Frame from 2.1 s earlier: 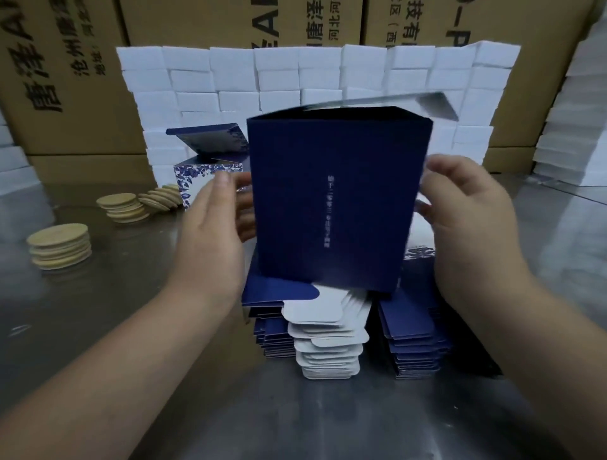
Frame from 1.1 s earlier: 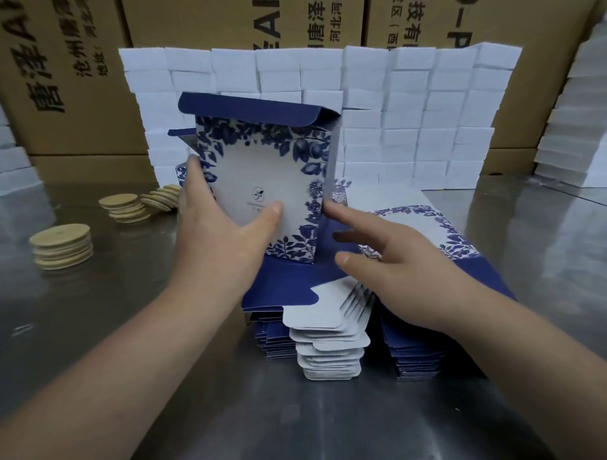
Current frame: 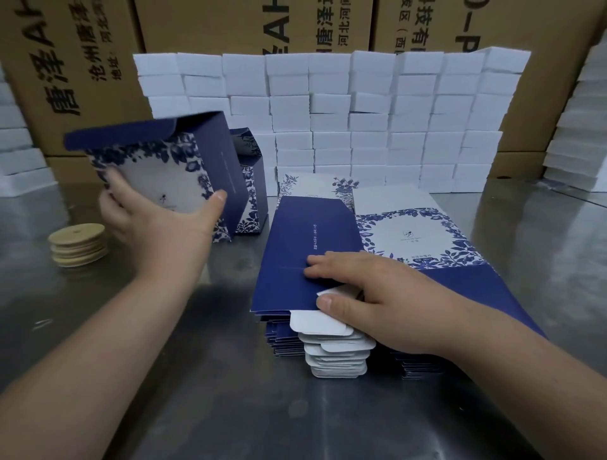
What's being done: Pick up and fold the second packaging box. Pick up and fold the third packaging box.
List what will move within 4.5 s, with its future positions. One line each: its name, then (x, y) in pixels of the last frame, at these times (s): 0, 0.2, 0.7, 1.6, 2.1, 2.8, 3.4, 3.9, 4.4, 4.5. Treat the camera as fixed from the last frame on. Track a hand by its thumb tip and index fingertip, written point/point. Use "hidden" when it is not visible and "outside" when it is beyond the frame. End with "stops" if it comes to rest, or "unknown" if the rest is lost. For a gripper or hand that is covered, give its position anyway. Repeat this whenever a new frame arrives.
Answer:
blue floral box with lowered lid: (171, 180) (187, 202) (204, 218) (218, 200) (224, 198) (231, 194) stops
blue floral box with unfolded flaps: (365, 245) (365, 245) (365, 245) (365, 245) (365, 245) (365, 245) (365, 245) (365, 245) (375, 239) (378, 239)
left hand: (222, 194)/(112, 165) (231, 212)/(140, 181) (240, 227)/(163, 199) (253, 208)/(187, 184) (254, 207)/(196, 182) (247, 219)/(227, 205) (238, 222)/(252, 230) (263, 224)/(279, 220) (270, 225)/(278, 208) (271, 222)/(283, 209)
right hand: (312, 298)/(290, 262) (310, 296)/(289, 259) (309, 296)/(290, 260) (307, 296)/(286, 259) (307, 298)/(285, 261) (307, 298)/(286, 260) (330, 241)/(315, 233) (440, 212)/(438, 227) (451, 204)/(455, 222) (444, 206)/(442, 221)

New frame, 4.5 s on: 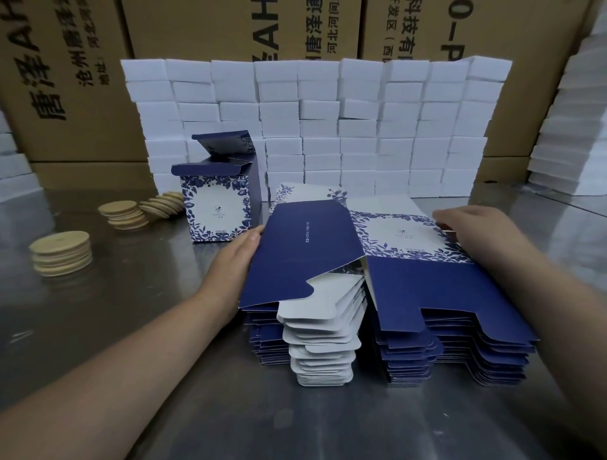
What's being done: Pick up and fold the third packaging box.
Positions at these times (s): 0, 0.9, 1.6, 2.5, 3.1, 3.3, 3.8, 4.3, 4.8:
blue floral box with lowered lid: (218, 203) (218, 203) (227, 195) (278, 155) (275, 178) stops
blue floral box with raised lid: (230, 160) (230, 160) (230, 160) (230, 160) (230, 160) (230, 160) (220, 176) (226, 182) (226, 184)
left hand: (258, 229)/(270, 215) (222, 192)/(196, 140) (258, 192)/(206, 164) (305, 150)/(260, 131) (288, 179)/(285, 191) (265, 178)/(262, 198) (232, 176)/(193, 169) (226, 190)/(197, 191) (224, 189)/(228, 192)
right hand: (429, 211)/(427, 226) (417, 223)/(422, 223) (417, 222)/(421, 230) (417, 224)/(416, 228) (417, 224)/(415, 227) (417, 225)/(415, 226) (415, 226)/(415, 228) (413, 225)/(413, 228) (420, 221)/(423, 238)

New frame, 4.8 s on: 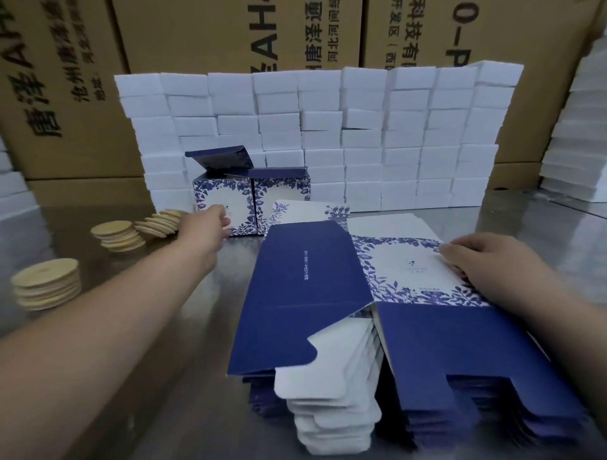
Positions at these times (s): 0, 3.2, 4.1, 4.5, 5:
blue floral box with unfolded flaps: (365, 283) (337, 251) (347, 238) stops
left hand: (222, 209)/(226, 213) (287, 283)/(286, 227) (266, 280)/(268, 212) (249, 261)/(249, 230) (252, 264)/(282, 219)
right hand: (437, 245)/(440, 262) (394, 325)/(377, 193) (420, 264)/(416, 151) (419, 252)/(452, 190) (419, 253)/(435, 226)

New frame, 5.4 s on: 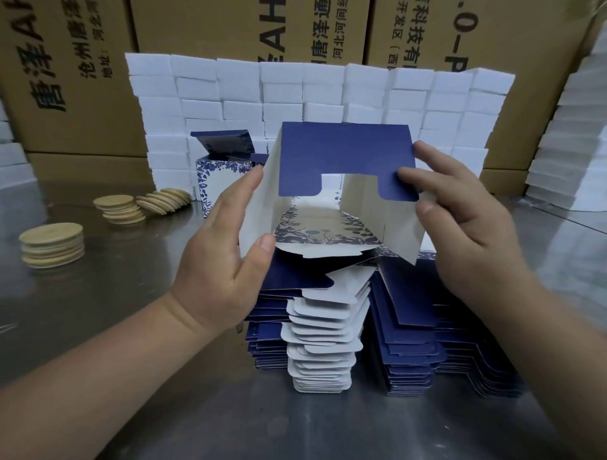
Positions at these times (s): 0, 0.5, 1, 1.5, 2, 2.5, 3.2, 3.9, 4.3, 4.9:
blue floral box with unfolded flaps: (338, 190) (343, 207) (342, 210) (339, 211) (340, 208) (354, 206) (356, 208) (361, 213) (364, 212) (355, 212)
left hand: (269, 227)/(260, 167) (275, 233)/(283, 175) (283, 224)/(321, 197) (311, 269)/(300, 291) (325, 285)/(304, 304) (318, 288)/(308, 308) (313, 239)/(316, 184) (328, 285)/(328, 214) (339, 281)/(330, 252) (341, 277)/(355, 223)
right hand: (414, 197)/(395, 171) (402, 216)/(366, 202) (423, 227)/(366, 195) (424, 226)/(375, 171) (393, 230)/(369, 197) (388, 235)/(404, 218) (384, 217)/(420, 222) (382, 219)/(419, 223) (384, 215)/(416, 223) (370, 232)/(405, 227)

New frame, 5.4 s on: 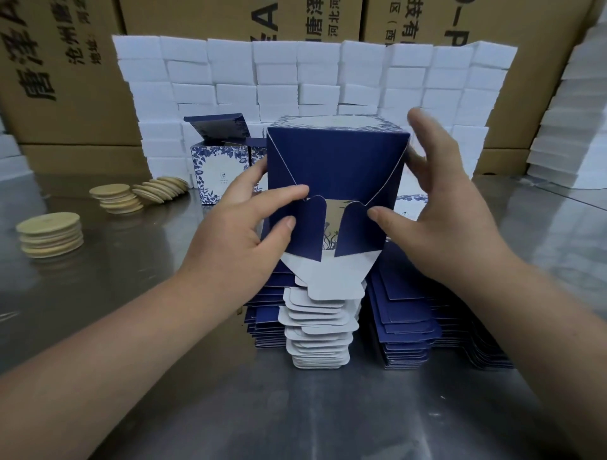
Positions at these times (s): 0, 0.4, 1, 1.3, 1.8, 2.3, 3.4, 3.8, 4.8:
blue floral box with unfolded flaps: (337, 188) (347, 186) (338, 171) (330, 180) (334, 189) (336, 191) (328, 195) (329, 195) (340, 195)
left hand: (290, 217)/(315, 191) (292, 220)/(319, 209) (308, 244)/(322, 188) (296, 209)/(300, 203) (311, 209)/(275, 141) (302, 208)/(281, 141) (304, 214)/(304, 191) (303, 214)/(299, 191) (310, 219)/(302, 186)
right hand: (364, 213)/(396, 115) (364, 207)/(370, 173) (374, 198)/(374, 137) (365, 207)/(370, 146) (356, 205)/(362, 185) (341, 209)/(353, 177) (338, 224)/(358, 189) (336, 222)/(357, 200) (339, 200)/(355, 184)

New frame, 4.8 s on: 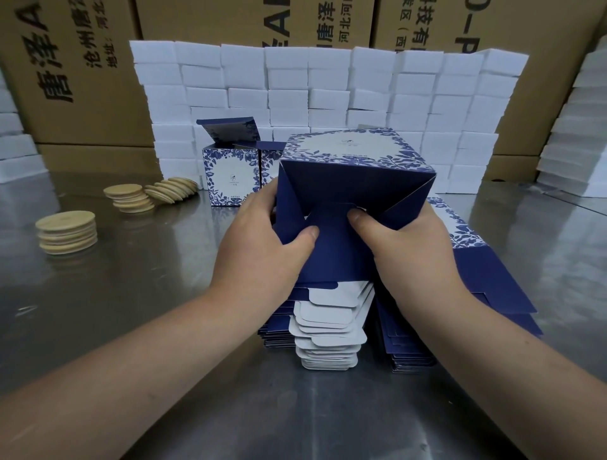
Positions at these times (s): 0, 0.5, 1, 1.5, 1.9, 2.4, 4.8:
blue floral box with unfolded flaps: (351, 199) (354, 199) (350, 197) (322, 191) (327, 194) (321, 198) (337, 131)
left hand: (321, 223)/(314, 190) (319, 224)/(310, 185) (316, 217)/(313, 185) (293, 191)/(283, 186) (298, 194)/(289, 192) (258, 166)/(268, 209) (268, 185)/(259, 142)
right hand: (350, 204)/(365, 189) (350, 206)/(370, 188) (351, 214)/(368, 191) (351, 221)/(374, 165) (353, 210)/(378, 161) (354, 213)/(375, 155) (411, 219)/(424, 133)

